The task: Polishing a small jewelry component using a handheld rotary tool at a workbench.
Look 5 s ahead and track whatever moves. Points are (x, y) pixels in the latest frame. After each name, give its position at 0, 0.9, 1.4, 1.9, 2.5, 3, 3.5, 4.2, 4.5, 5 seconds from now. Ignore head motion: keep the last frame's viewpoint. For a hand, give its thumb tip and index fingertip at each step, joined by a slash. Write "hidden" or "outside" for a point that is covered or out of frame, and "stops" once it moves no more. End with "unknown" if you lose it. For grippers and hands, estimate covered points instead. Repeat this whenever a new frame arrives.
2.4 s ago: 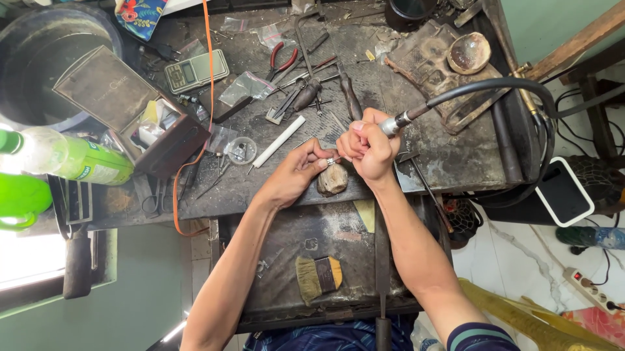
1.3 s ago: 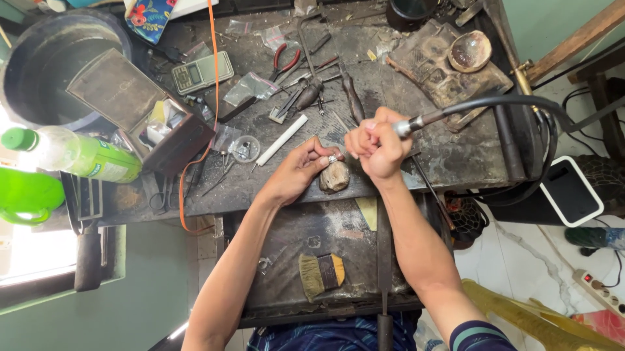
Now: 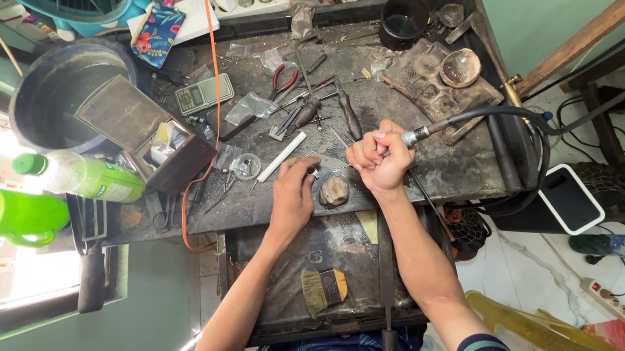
small silver ring: (314, 173) (313, 172) (313, 172) (315, 173) (317, 175) (329, 174) stops
flex-shaft rotary tool handpiece: (408, 138) (413, 133) (411, 133) (408, 135) (408, 136) (396, 138) (393, 140) (391, 144) (389, 143) (389, 140)
white wax candle stick: (281, 157) (281, 157) (293, 147) (315, 166) (281, 166) stops
left hand: (310, 176)/(318, 164) (345, 214)/(331, 203) (292, 154)/(290, 146) (320, 167)/(320, 164) (312, 180)/(323, 163) (328, 176)/(329, 168) stops
right hand: (378, 135)/(386, 150) (385, 130)/(392, 147) (381, 127)/(388, 143) (378, 123)/(383, 142) (378, 127)/(385, 145) (363, 133)/(374, 151) (358, 138)/(371, 155) (359, 145)/(373, 158) stops

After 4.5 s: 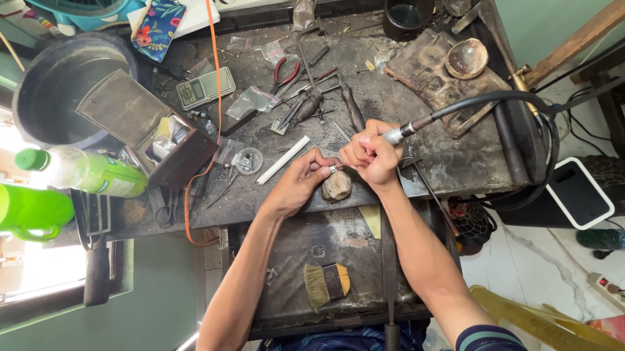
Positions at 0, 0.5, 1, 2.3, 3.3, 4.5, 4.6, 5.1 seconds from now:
flex-shaft rotary tool handpiece: (393, 137) (393, 133) (393, 136) (392, 142) (395, 140) (417, 133) stops
left hand: (331, 168)/(331, 166) (332, 169)/(332, 166) (330, 169)/(330, 166) (331, 172)/(331, 169) (330, 171)/(330, 169) (318, 162)/(324, 149) (318, 162)/(325, 150) (324, 168)/(323, 149)
right hand: (360, 138)/(374, 150) (362, 137)/(374, 148) (362, 137)/(374, 150) (358, 143)/(373, 157) (360, 141)/(374, 155) (386, 134)/(394, 146) stops

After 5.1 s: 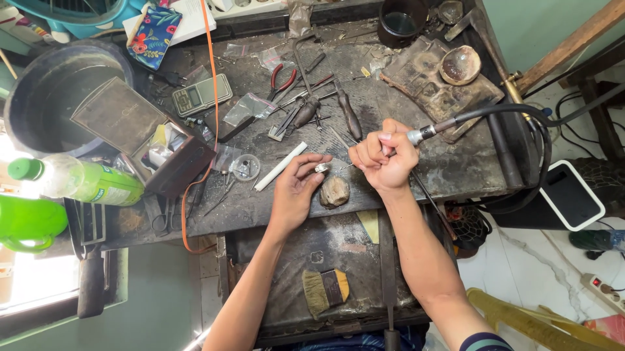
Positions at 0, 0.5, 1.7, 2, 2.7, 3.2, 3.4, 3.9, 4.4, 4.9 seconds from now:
small silver ring: (321, 168) (325, 171) hidden hidden (308, 174) (308, 174) (308, 174) (308, 174) (308, 174) (330, 172)
white wax candle stick: (280, 166) (280, 166) (280, 166) (280, 166) (280, 166) (294, 152) (304, 153) (320, 166) (293, 146) (271, 161)
left hand: (322, 174)/(320, 155) (326, 178)/(325, 159) (342, 178)/(340, 156) (334, 178)/(333, 180) (338, 209)/(338, 205) (292, 160)/(290, 151) (305, 159)/(305, 150) (319, 166)/(326, 158) (287, 162)/(294, 146) (326, 178)/(331, 157)

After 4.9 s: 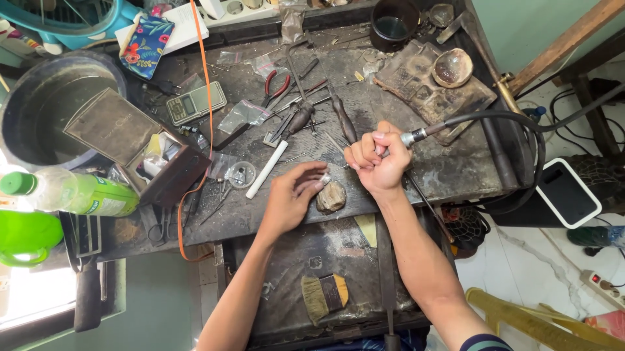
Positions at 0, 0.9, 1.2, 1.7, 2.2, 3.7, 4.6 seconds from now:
small silver ring: (325, 178) (326, 179) (326, 180) (325, 179) (325, 180) hidden (312, 178)
flex-shaft rotary tool handpiece: (406, 139) (391, 146) (387, 148) (381, 148) (382, 146) (404, 144) (411, 139)
white wax candle stick: (267, 170) (267, 170) (267, 170) (267, 170) (267, 170) (267, 170) (278, 151)
left hand: (322, 185)/(326, 163) (324, 180)/(324, 177) (323, 181)/(322, 179) (325, 180)/(323, 178) (325, 180)/(323, 179) (330, 182)/(330, 184) (276, 161)/(269, 142)
right hand: (377, 137)/(385, 151) (358, 145)/(371, 160) (353, 147)/(368, 162) (347, 151)/(363, 163) (349, 148)/(364, 161) (373, 145)/(381, 158) (383, 138)/(390, 153)

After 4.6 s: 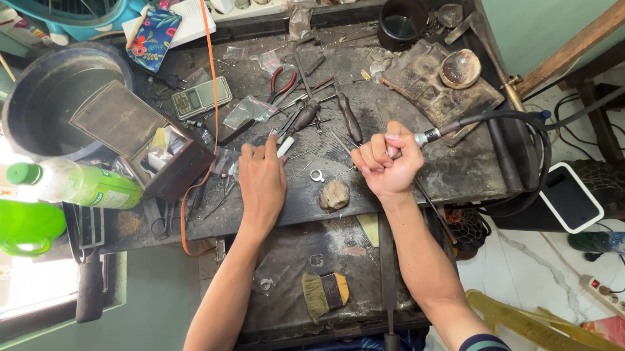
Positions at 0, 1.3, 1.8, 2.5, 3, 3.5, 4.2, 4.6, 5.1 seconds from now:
small silver ring: (316, 175) (316, 175) (316, 175) (316, 175) (316, 175) (316, 175) (316, 175) (334, 177) (335, 178)
white wax candle stick: (283, 148) (271, 189) (303, 223) (328, 228) (320, 189) (323, 187) (258, 184) stops
left hand: (281, 158)/(275, 139) (258, 207)/(275, 168) (308, 235)/(317, 199) (334, 236)/(347, 205) (324, 192)/(332, 176) (327, 191)/(335, 175) (302, 181)/(306, 163) (331, 183)/(337, 163) (330, 180)/(329, 178)
right hand: (390, 138)/(397, 153) (392, 137)/(398, 152) (394, 138)/(400, 153) (394, 139)/(401, 153) (388, 144)/(395, 159) (387, 144)/(393, 159) (389, 142)/(394, 158) (390, 139)/(396, 154) (373, 140)/(384, 156)

